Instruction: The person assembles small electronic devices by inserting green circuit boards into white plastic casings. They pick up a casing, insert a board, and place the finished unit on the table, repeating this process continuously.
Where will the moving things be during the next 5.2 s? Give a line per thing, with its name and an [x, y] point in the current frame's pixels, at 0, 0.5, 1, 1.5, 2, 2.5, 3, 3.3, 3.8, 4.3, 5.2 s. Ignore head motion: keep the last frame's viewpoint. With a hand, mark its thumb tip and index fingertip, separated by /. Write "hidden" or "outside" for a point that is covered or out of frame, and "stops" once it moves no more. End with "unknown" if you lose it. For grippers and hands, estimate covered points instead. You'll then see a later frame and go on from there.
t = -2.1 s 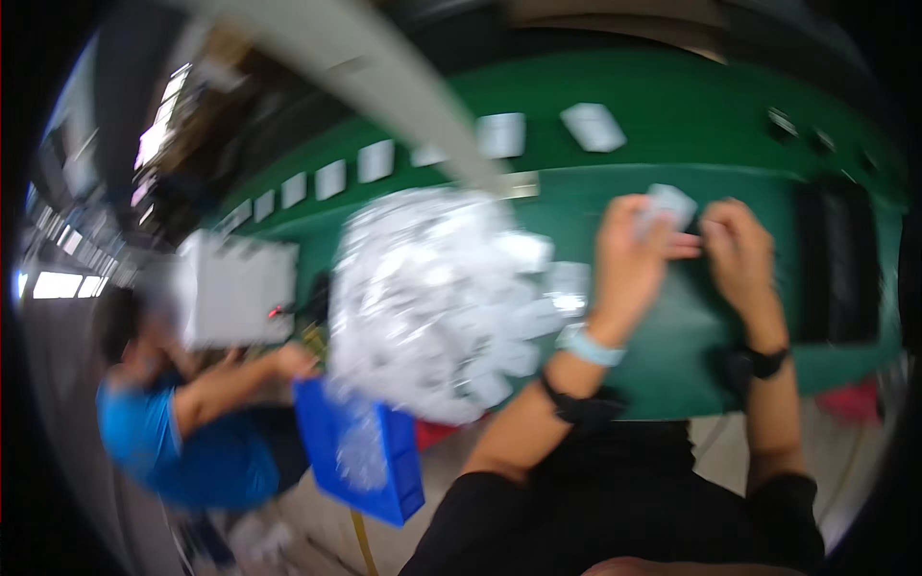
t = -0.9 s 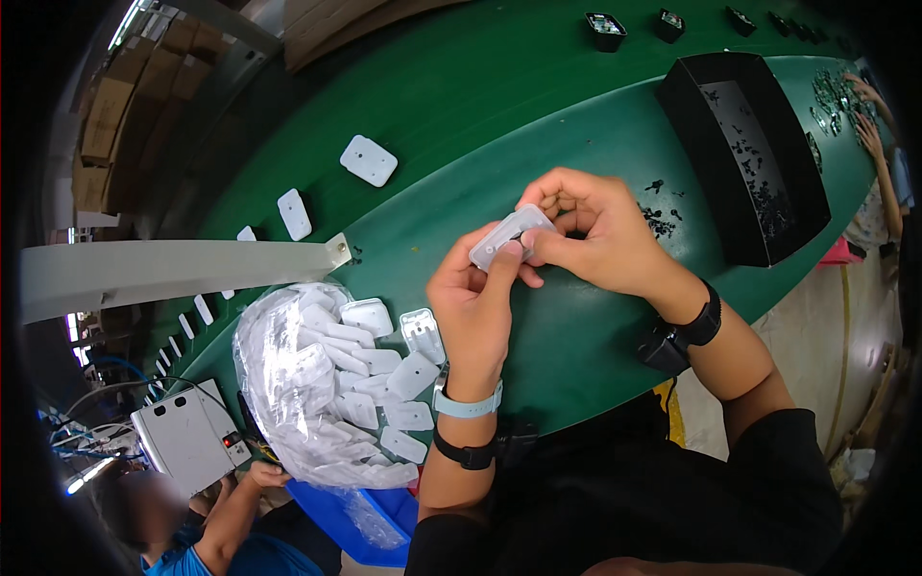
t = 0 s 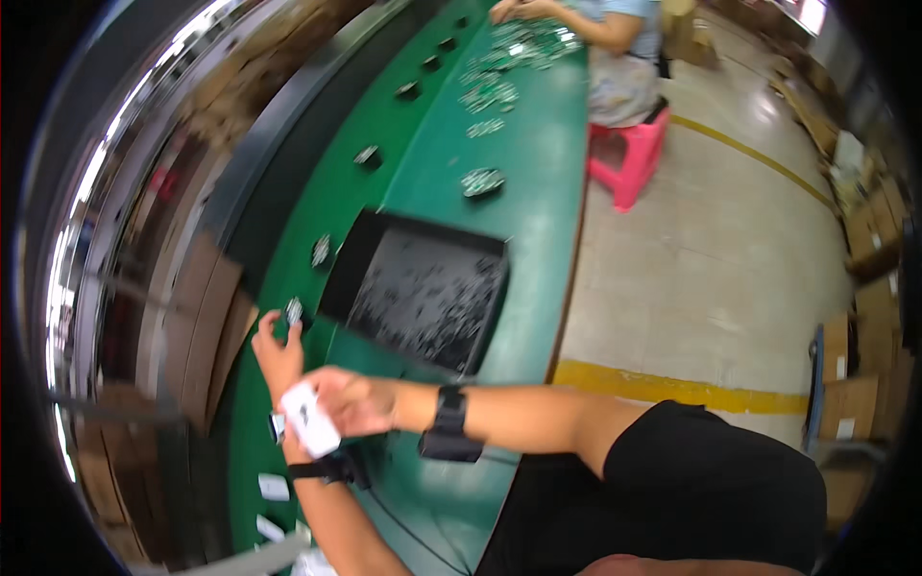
white plastic cover: [310, 419] [302, 418] [321, 420] [325, 437] [346, 462] [353, 452] [348, 456] [344, 459] [338, 465] [341, 442] [283, 425]
black casing with circuit board: [295, 312] [272, 347] [393, 481] [363, 487] [326, 485] [337, 470] [348, 418] [347, 410] [345, 458] [342, 439] hidden
small black plastic pin: [304, 412] [298, 410] [322, 401] [324, 420] [334, 464] hidden hidden hidden hidden hidden hidden
left hand: [291, 323]/[276, 314] [274, 347]/[253, 341] [349, 458]/[328, 454] [367, 475]/[362, 479] [323, 497]/[303, 481] [354, 478]/[326, 473] outside outside [360, 464]/[310, 473] [353, 446]/[315, 446] [350, 441]/[322, 450]
right hand: [319, 408]/[284, 408] [311, 405]/[278, 403] [336, 391]/[302, 396] [335, 412]/[305, 414] [346, 473]/[317, 449] [359, 477]/[332, 454] [349, 415]/[331, 396] [348, 401]/[332, 389] [352, 441]/[331, 425] [354, 416]/[335, 401] [288, 396]/[281, 385]

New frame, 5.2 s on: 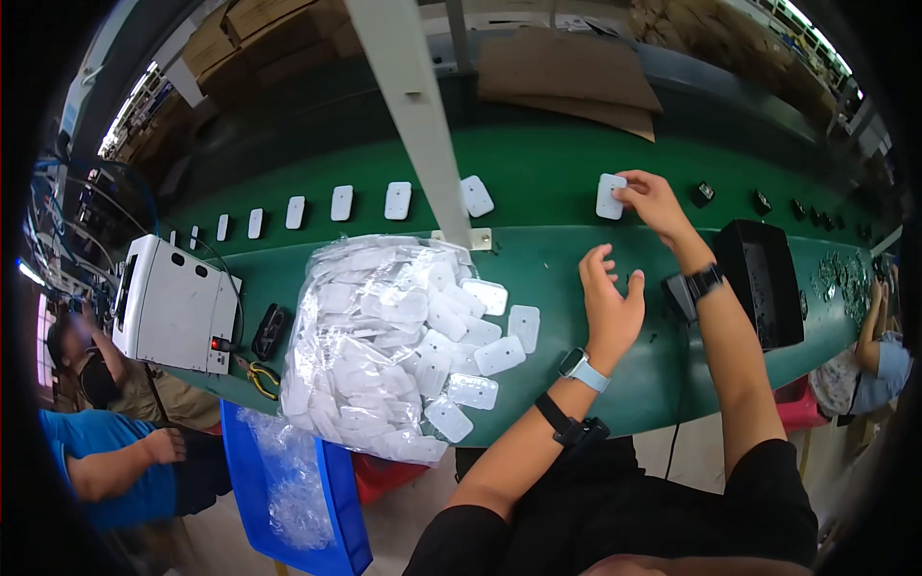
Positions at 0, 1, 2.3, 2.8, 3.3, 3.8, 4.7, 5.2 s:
white plastic cover: [611, 196] [552, 177] stops
white plastic cover: hidden hidden hidden hidden [310, 417] [369, 386] [576, 263] [581, 269]
left hand: [636, 271]/[610, 245] [616, 274]/[612, 267] [462, 414]/[439, 396] [427, 415]/[428, 385] [323, 423]/[314, 413] [371, 394]/[363, 377] [569, 251]/[586, 254] [569, 258]/[585, 250]
right hand: [617, 191]/[613, 179] [802, 342]/[847, 348] unknown

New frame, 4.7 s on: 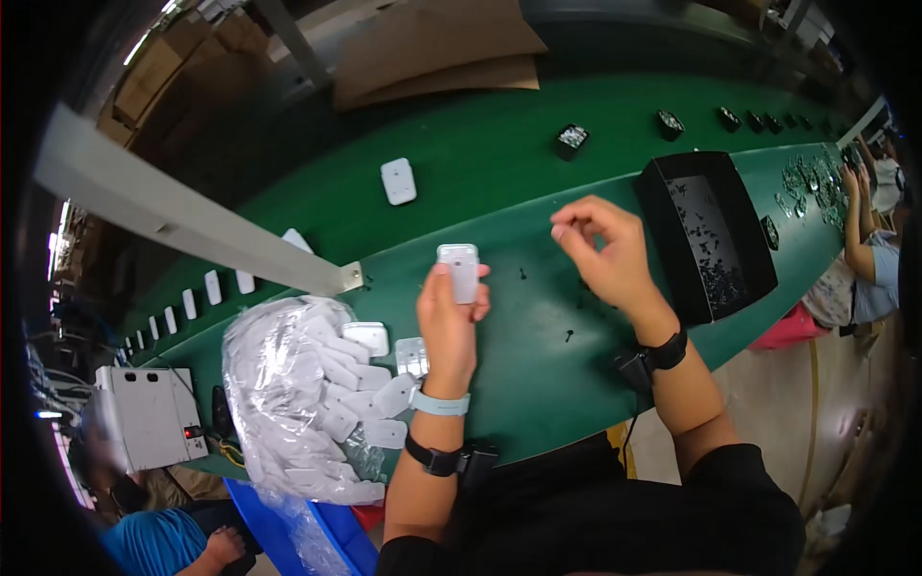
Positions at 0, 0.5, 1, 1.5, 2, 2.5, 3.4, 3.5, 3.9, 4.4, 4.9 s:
white plastic cover: [458, 274] [460, 276] [484, 283] [501, 289] [501, 285] [508, 281] [612, 221] [649, 206] [650, 186] [576, 224] [552, 233]
black casing with circuit board: [572, 140] [572, 140] [572, 140] [572, 140] [572, 140] [572, 140] [572, 140] [572, 140] [537, 154] [504, 249] [499, 270]
small black plastic pin: hidden hidden [512, 286] [504, 292] [504, 289] [509, 291] [594, 214] [622, 199] [614, 179] [552, 218] [545, 235]
left hand: [443, 264]/[471, 259] [442, 275]/[468, 255] [466, 281]/[488, 276] [484, 292]/[507, 280] [486, 292]/[510, 276] [502, 298]/[510, 284] [490, 248]/[500, 243] [522, 202]/[504, 187] [516, 173]/[487, 152] [454, 261]/[467, 224] [489, 267]/[492, 237]
right hand: [560, 236]/[557, 228] [530, 286]/[535, 282] [523, 289]/[527, 280] [518, 296]/[523, 289] [516, 292]/[521, 288] [518, 293]/[511, 273] [623, 215]/[562, 184] [660, 200]/[588, 166] [643, 184]/[598, 158] [573, 217]/[547, 197] [564, 232]/[542, 212]

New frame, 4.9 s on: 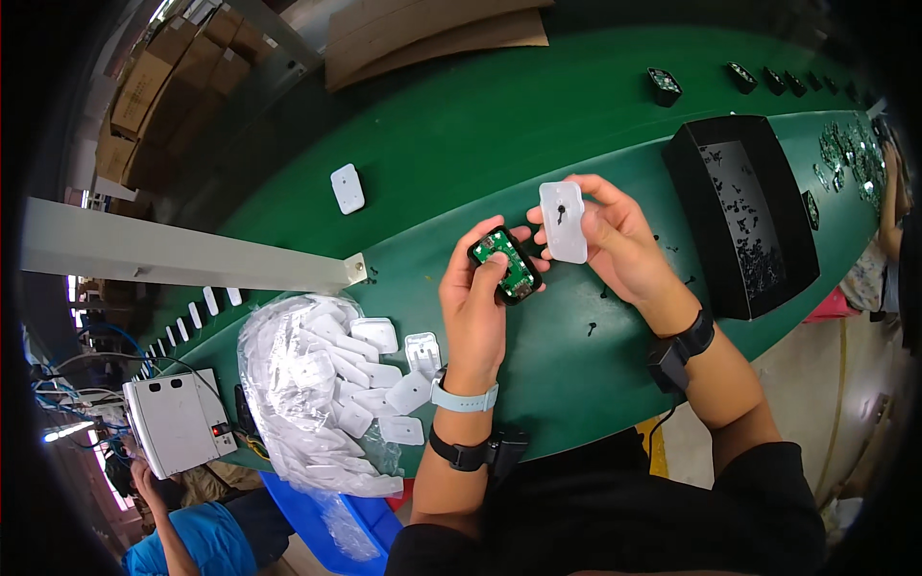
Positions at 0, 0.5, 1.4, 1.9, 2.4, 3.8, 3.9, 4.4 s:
white plastic cover: [563, 222] [559, 219] [529, 224] [521, 230] [495, 228] [408, 164] [408, 164] [408, 149]
black casing with circuit board: [504, 265] [510, 238] [533, 218] [519, 219] [507, 193] hidden hidden hidden
left hand: [498, 253]/[501, 217] [489, 244]/[487, 207] [536, 244]/[511, 203] [541, 226]/[507, 190] [526, 216]/[496, 189] [478, 239]/[475, 232] [484, 244]/[477, 236] [421, 151]/[384, 142]
right hand: [581, 210]/[555, 186] [568, 215]/[551, 186] [562, 232]/[554, 210] [564, 225]/[553, 204] [534, 217]/[522, 167] [598, 238]/[594, 235] [591, 235]/[586, 231] [581, 234]/[581, 230]

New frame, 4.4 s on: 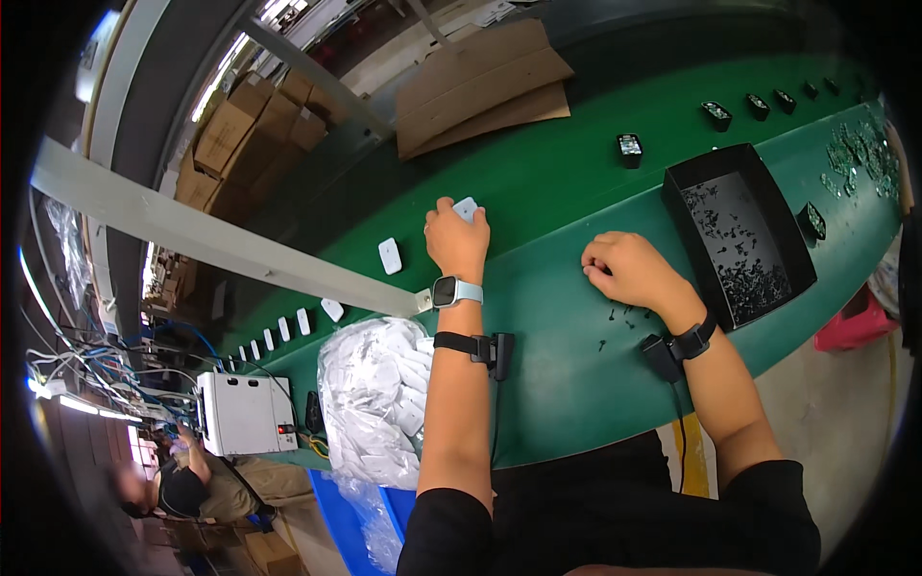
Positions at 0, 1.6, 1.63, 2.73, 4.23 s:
white plastic cover: [465, 210] [557, 263] [557, 262] [539, 274] [511, 221]
left hand: [477, 211]/[450, 204] [554, 287]/[544, 252] [554, 287]/[544, 252] [549, 298]/[541, 278] [527, 235]/[512, 229]
right hand: [595, 270]/[596, 268] [571, 283]/[560, 242] [570, 282]/[560, 241] [565, 284]/[557, 256] [579, 245]/[578, 225]

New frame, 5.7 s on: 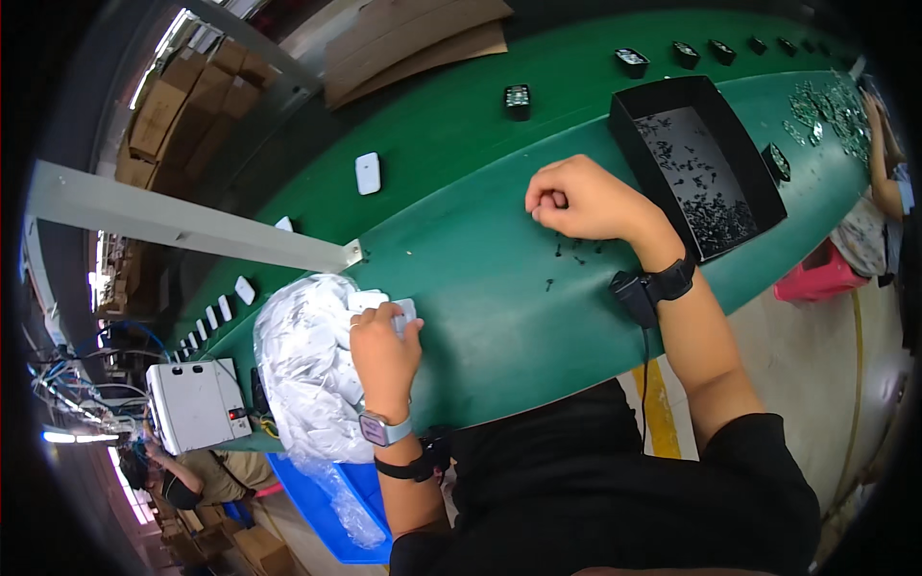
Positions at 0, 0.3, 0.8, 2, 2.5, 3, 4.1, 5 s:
white plastic cover: [402, 312] [422, 311] [454, 259] [493, 242] [491, 242] [498, 239] [456, 227] [455, 221]
black casing with circuit board: [517, 101] [517, 101] [517, 101] [517, 101] [517, 101] [517, 101] [517, 101] [491, 200]
small black plastic pin: [549, 284] [552, 285] hidden [494, 228] [498, 228] [498, 235] [442, 224] [442, 213]
left hand: [416, 324]/[398, 316] [432, 321]/[413, 303] [473, 264]/[447, 236] [512, 253]/[487, 215] [508, 251]/[487, 219] [500, 248]/[499, 224] [448, 232]/[453, 219] [428, 228]/[455, 204]
right hand: [549, 208]/[546, 207] [565, 268]/[562, 267] [557, 271]/[553, 270] [515, 238]/[516, 231] [515, 239]/[515, 230] [513, 244]/[509, 231] [476, 148]/[499, 109] [514, 196]/[491, 158]

